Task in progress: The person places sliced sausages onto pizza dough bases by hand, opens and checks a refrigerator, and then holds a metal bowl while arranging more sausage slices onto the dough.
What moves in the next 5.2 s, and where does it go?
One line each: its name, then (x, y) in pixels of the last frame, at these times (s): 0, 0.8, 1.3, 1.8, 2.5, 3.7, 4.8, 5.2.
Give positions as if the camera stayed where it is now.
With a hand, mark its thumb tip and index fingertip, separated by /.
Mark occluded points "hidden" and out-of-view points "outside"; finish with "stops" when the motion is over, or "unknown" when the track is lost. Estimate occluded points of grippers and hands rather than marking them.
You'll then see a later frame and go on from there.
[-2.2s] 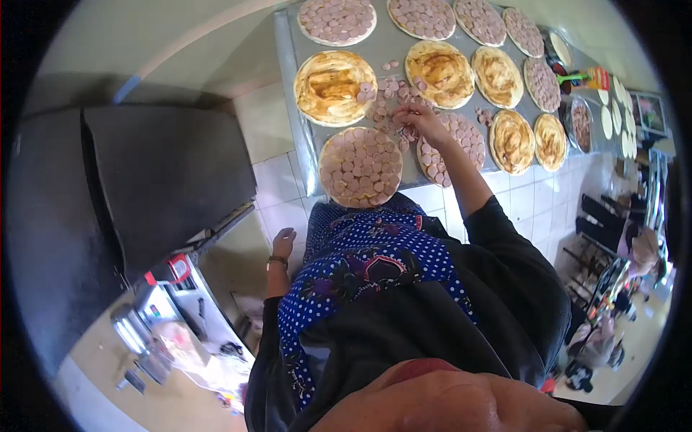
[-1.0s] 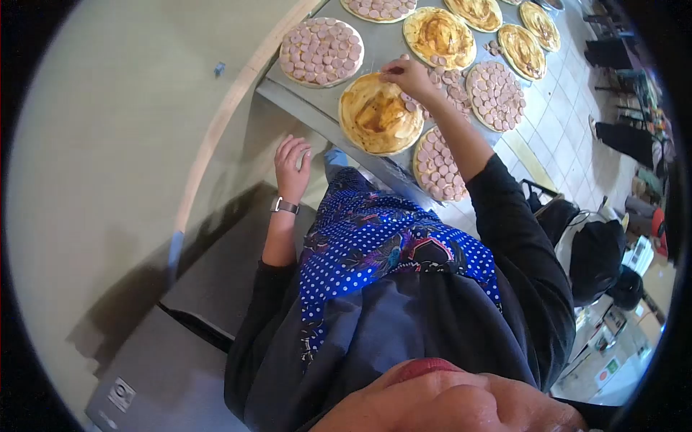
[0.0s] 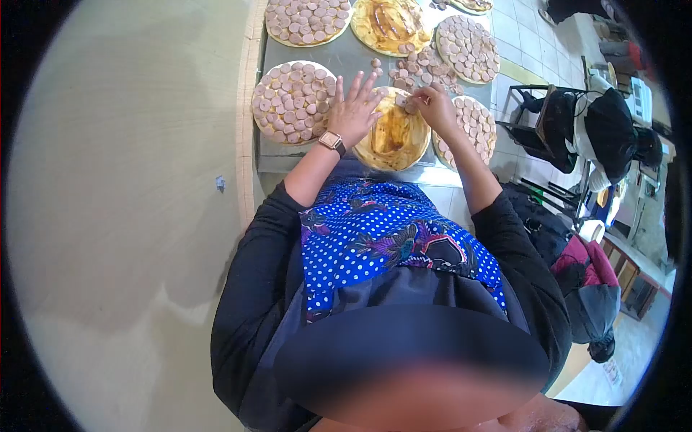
left hand: (379, 113)/(385, 93) (385, 113)/(386, 96) (387, 112)/(390, 92) (396, 117)/(400, 94) (403, 122)/(408, 102) (408, 124)/(411, 110) (412, 114)/(412, 97) (425, 144)/(428, 130)
right hand: (414, 101)/(415, 97) (401, 92)/(400, 82) (404, 85)/(404, 79) (419, 86)/(419, 82) (438, 93)/(439, 90) (428, 105)/(428, 99) (435, 92)/(437, 89) (430, 94)/(433, 91)

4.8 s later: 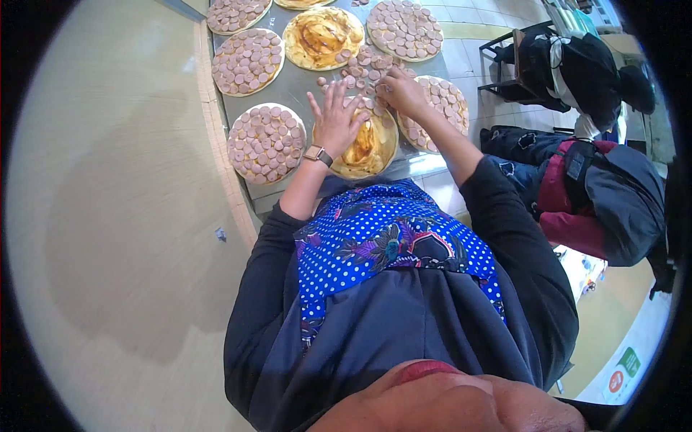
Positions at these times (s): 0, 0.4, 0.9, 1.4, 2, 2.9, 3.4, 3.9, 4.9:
round pink sausage slice: hidden hidden hidden hidden (371, 81) (361, 115) stops
left hand: (366, 116)/(361, 100) (390, 139)/(388, 125) (367, 133)/(365, 115) (341, 143)/(334, 126) (324, 157)/(317, 143) (327, 145)/(320, 125) (327, 146)/(317, 126) (312, 157)/(304, 141) (338, 157)/(332, 142)
right hand: (382, 85)/(384, 83) (380, 90)/(382, 86) (395, 133)/(393, 129) (385, 86)/(386, 83) (375, 75)/(373, 69) (351, 72)/(358, 66) (359, 82)/(359, 81) (317, 136)/(315, 130) (332, 124)/(330, 115)

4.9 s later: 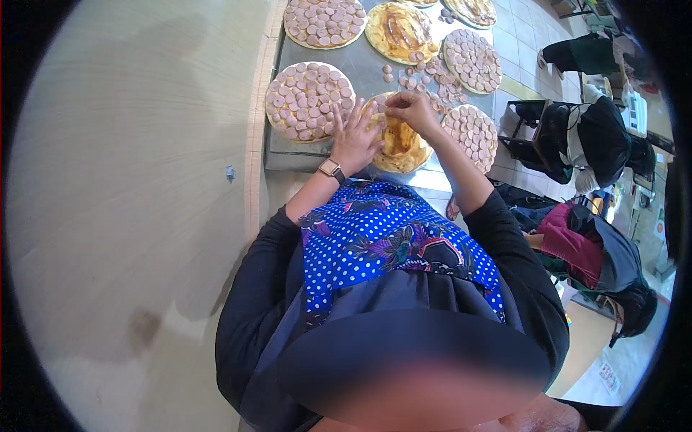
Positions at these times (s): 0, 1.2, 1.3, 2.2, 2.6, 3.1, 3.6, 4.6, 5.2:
round pink sausage slice: hidden hidden hidden (412, 71) (361, 115) (381, 121) stops
round pink sausage slice: hidden hidden hidden hidden hidden hidden hidden (442, 72) (365, 120)
left hand: (382, 143)/(382, 127) (381, 126)/(383, 111) (383, 121)/(384, 107) (384, 124)/(387, 118) (351, 131)/(353, 124) (371, 133)/(369, 115) (373, 133)/(368, 116) (357, 140)/(354, 125) (353, 140)/(351, 127)
right hand: (388, 110)/(388, 103) (406, 107)/(406, 102) (406, 107)/(406, 102) (417, 68)/(424, 69) (366, 116)/(364, 110) (425, 67)/(430, 72) (431, 76)/(435, 75) (440, 71)/(443, 68) (369, 119)/(373, 116)

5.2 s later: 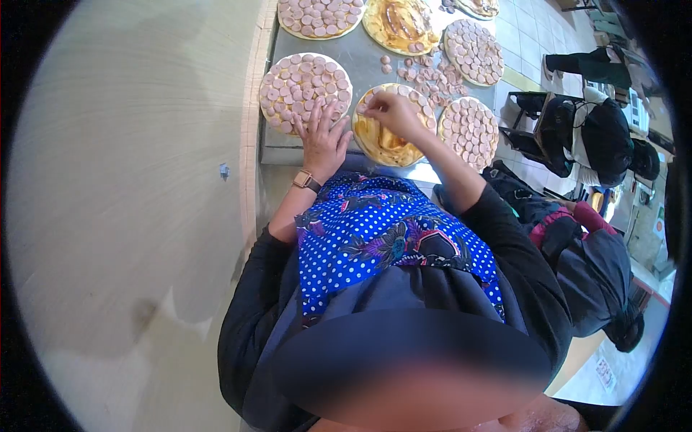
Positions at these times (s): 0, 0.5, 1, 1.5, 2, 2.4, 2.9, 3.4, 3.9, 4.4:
round pink sausage slice: hidden hidden hidden hidden hidden (433, 90) (378, 119) (361, 126) (357, 127) hidden
left hand: (350, 134)/(347, 120) (361, 138)/(360, 123) (359, 138)/(360, 123) (357, 138)/(354, 124) (355, 138)/(354, 125) (361, 139)/(362, 124) (350, 139)/(350, 129) (360, 130)/(361, 122) (342, 142)/(340, 135) (323, 143)/(322, 140)
right hand: (366, 113)/(371, 109) (432, 76)/(435, 73) (457, 77)/(458, 74) (446, 72)/(448, 70) (433, 81)/(435, 76) (439, 88)/(437, 81) (382, 119)/(380, 113) (366, 129)/(364, 125) (358, 130)/(359, 126) (345, 157)/(341, 151)

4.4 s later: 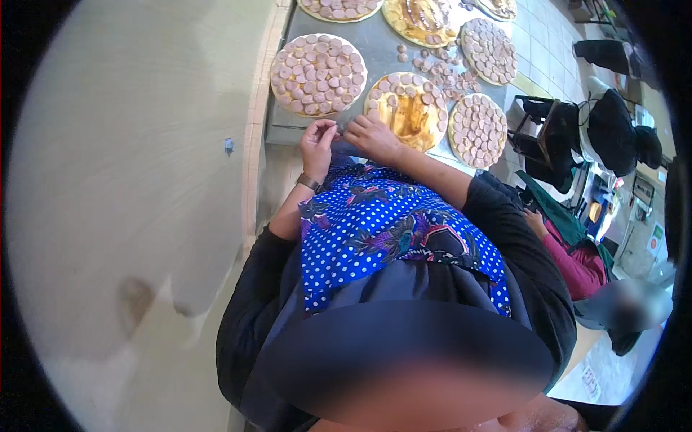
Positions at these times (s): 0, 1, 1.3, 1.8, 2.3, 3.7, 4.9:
round pink sausage slice: hidden (393, 100) (385, 117) (377, 127) hidden hidden hidden
left hand: (333, 127)/(333, 123) (364, 129)/(367, 119) (357, 125)/(360, 118) (358, 136)/(364, 126) (359, 140)/(367, 128) (370, 150)/(385, 138) (376, 151)/(393, 140)
right hand: (356, 143)/(352, 137) (397, 94)/(402, 90) (390, 114)/(384, 113) (382, 130)/(380, 122) (405, 62)/(404, 55) (428, 100)/(427, 95) (437, 66)/(439, 60)

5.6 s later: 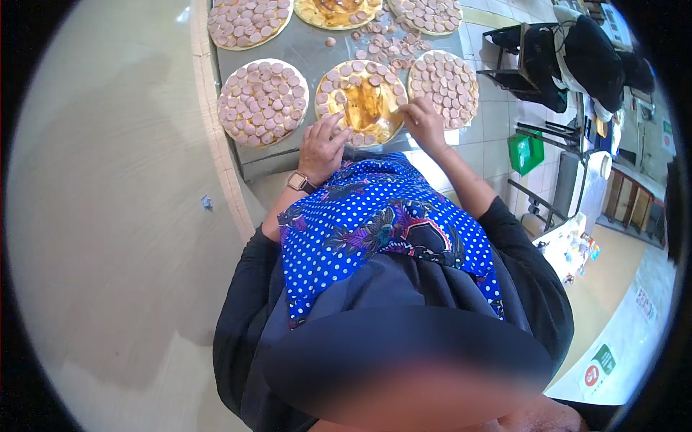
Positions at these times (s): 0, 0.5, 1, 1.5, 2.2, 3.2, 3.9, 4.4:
round pink sausage slice: hidden hidden hidden hidden hidden hidden (375, 46) (394, 107)
right hand: (405, 114)/(403, 110) (414, 125)/(405, 114) (398, 51)/(396, 44) (394, 48)/(396, 44) (391, 83)/(388, 77) (389, 71)/(387, 68) (380, 49)/(377, 46) (395, 109)/(396, 104)

